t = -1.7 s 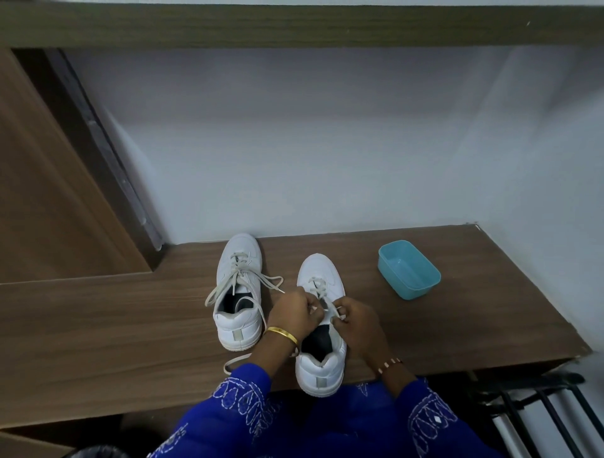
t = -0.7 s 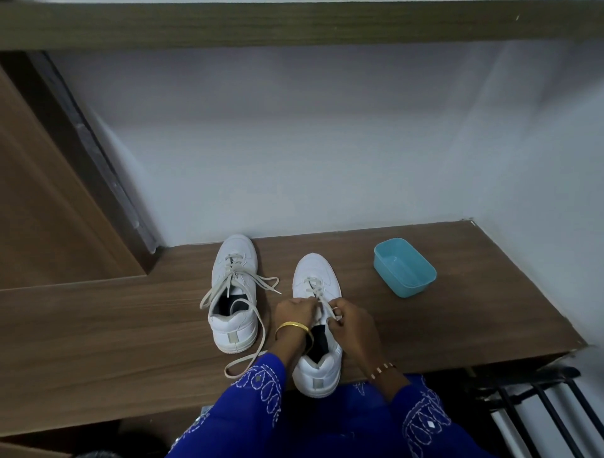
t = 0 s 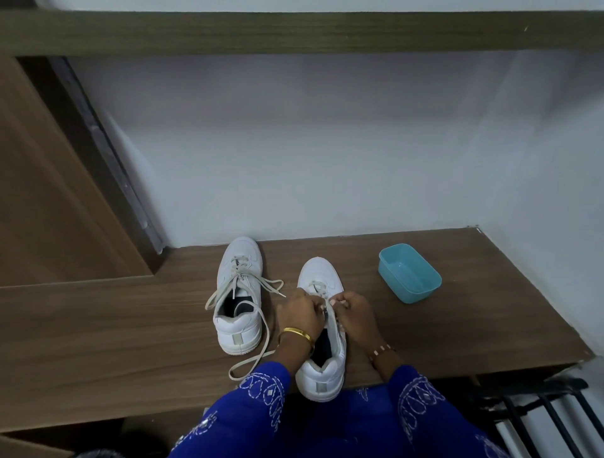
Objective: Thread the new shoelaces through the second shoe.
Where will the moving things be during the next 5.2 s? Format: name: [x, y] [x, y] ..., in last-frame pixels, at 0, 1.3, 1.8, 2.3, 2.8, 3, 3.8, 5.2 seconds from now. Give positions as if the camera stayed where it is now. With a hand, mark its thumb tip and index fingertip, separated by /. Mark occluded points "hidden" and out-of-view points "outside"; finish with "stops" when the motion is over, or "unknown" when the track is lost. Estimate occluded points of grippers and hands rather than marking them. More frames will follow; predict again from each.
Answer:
off-white shoelace: [327, 302] [322, 300] [321, 301] [321, 302] [317, 303] [314, 303] [312, 307] [310, 307]
left hand: [319, 301]/[322, 299] [307, 328]/[299, 302] [304, 326]/[309, 295] [305, 320]/[306, 294] [310, 316]/[308, 314] [301, 312]/[308, 315] [303, 316]/[307, 316] [261, 278]/[262, 294]
right hand: [334, 301]/[331, 307] [387, 270]/[382, 278] [337, 303]/[334, 297] [342, 309]/[341, 315] [339, 304]/[326, 298] [326, 307]/[322, 308] [317, 308]/[316, 314] [326, 331]/[336, 333]

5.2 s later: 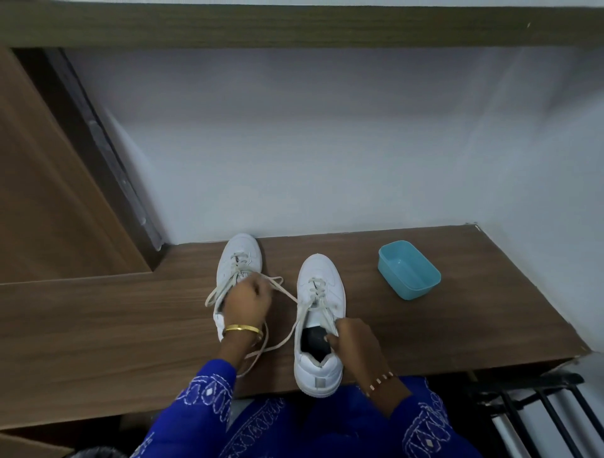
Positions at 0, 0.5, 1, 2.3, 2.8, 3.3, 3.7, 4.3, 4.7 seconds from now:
off-white shoelace: [311, 303] [310, 304] [313, 304] [286, 312] [307, 302] [314, 304] [318, 299] [315, 295] [325, 298]
left hand: [262, 274]/[263, 290] [254, 280]/[259, 289] [292, 317]/[285, 317] [289, 264]/[291, 264] [262, 270]/[264, 269] [268, 279]/[275, 284] [312, 286]/[324, 293] [278, 282]/[285, 283] [318, 291]/[330, 300]
right hand: [327, 327]/[336, 329] [327, 327]/[336, 328] [328, 327]/[336, 331] [275, 330]/[276, 329] [331, 276]/[331, 297] [369, 262]/[369, 281] [327, 292]/[325, 297] [367, 286]/[351, 285] [328, 289]/[332, 294]

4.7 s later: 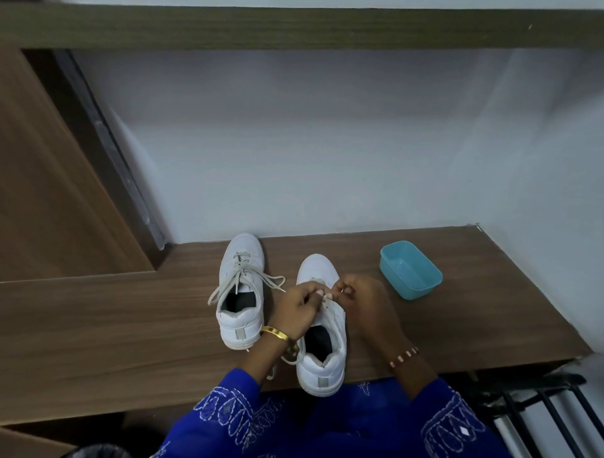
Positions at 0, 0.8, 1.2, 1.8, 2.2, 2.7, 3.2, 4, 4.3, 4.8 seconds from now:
left hand: [319, 291]/[331, 300] [320, 310]/[321, 312] [323, 304]/[320, 307] [325, 309]/[330, 314] [323, 309]/[322, 301] [322, 321]/[304, 291] [321, 323]/[308, 297] [318, 317]/[312, 300] [315, 315]/[309, 296] [298, 306]/[298, 320]
right hand: [329, 288]/[334, 293] [333, 325]/[331, 309] [335, 325]/[330, 309] [334, 326]/[330, 314] [333, 304]/[333, 311] [405, 255]/[403, 272] [352, 285]/[346, 291] [342, 305]/[342, 316] [391, 285]/[387, 296] [338, 303]/[337, 320]

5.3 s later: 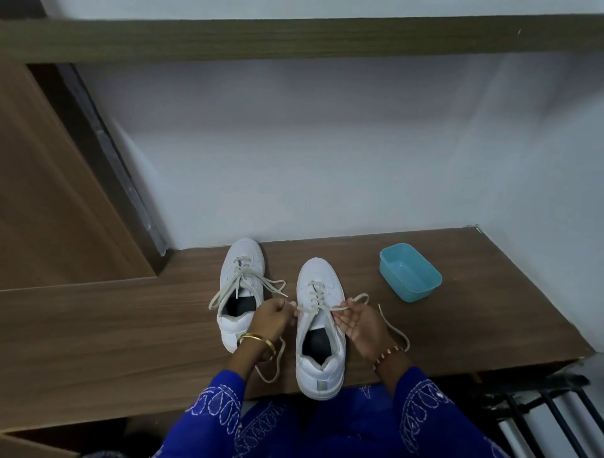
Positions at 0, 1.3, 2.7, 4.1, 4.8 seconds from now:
off-white shoelace: [320, 307] [321, 305] [320, 265] [318, 272] [319, 263]
left hand: [292, 304]/[295, 318] [290, 275]/[285, 262] [313, 201]/[321, 212] [313, 229]/[320, 224] [295, 209]/[304, 211]
right hand: [346, 301]/[340, 306] [348, 270]/[341, 280] [336, 210]/[329, 220] [322, 228]/[314, 231] [344, 199]/[346, 216]

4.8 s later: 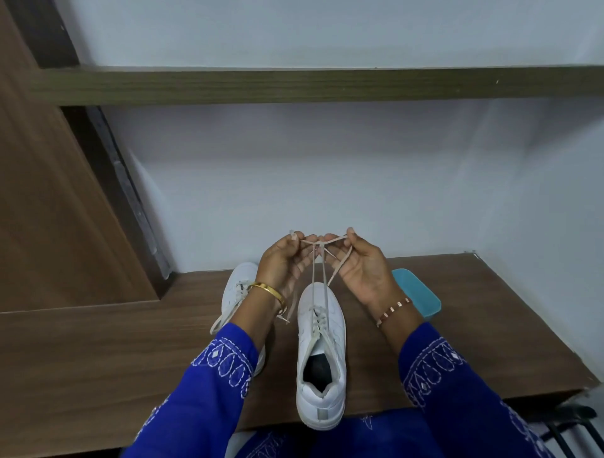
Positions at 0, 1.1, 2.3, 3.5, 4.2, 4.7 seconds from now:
off-white shoelace: [320, 288] [325, 331] [324, 331] [322, 320] [327, 332] [326, 332]
left hand: [297, 236]/[306, 238] [254, 313]/[245, 287] [285, 286]/[294, 302] [310, 294]/[324, 295] [293, 320]/[295, 328] [310, 340]/[307, 348]
right hand: [343, 227]/[346, 243] [362, 328]/[369, 324] [354, 301]/[350, 311] [347, 276]/[342, 283] [353, 313]/[359, 329] [338, 328]/[339, 332]

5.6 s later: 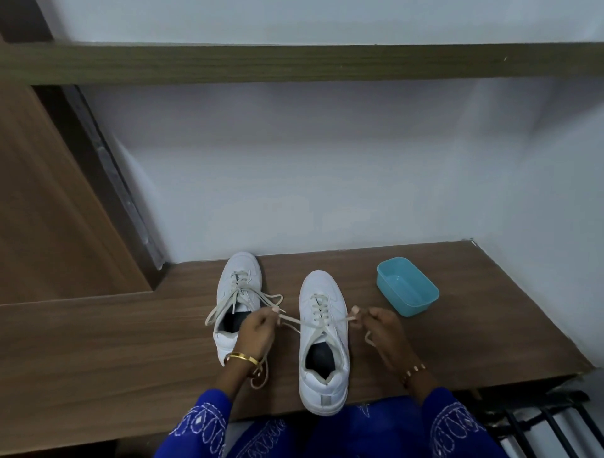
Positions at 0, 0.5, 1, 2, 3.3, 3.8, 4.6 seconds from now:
off-white shoelace: [321, 325] [322, 316] [325, 318] [328, 305] [331, 302] [326, 313] [324, 318]
left hand: [278, 305]/[280, 325] [305, 280]/[317, 278] [336, 305]/[336, 309] [333, 290]/[339, 308] [334, 295]/[341, 310] [325, 298]/[332, 310] [322, 312]/[332, 304]
right hand: [353, 308]/[349, 323] [348, 279]/[344, 286] [320, 287]/[318, 286] [355, 278]/[352, 287] [354, 279]/[355, 296] [325, 324]/[319, 340] [341, 297]/[333, 299]

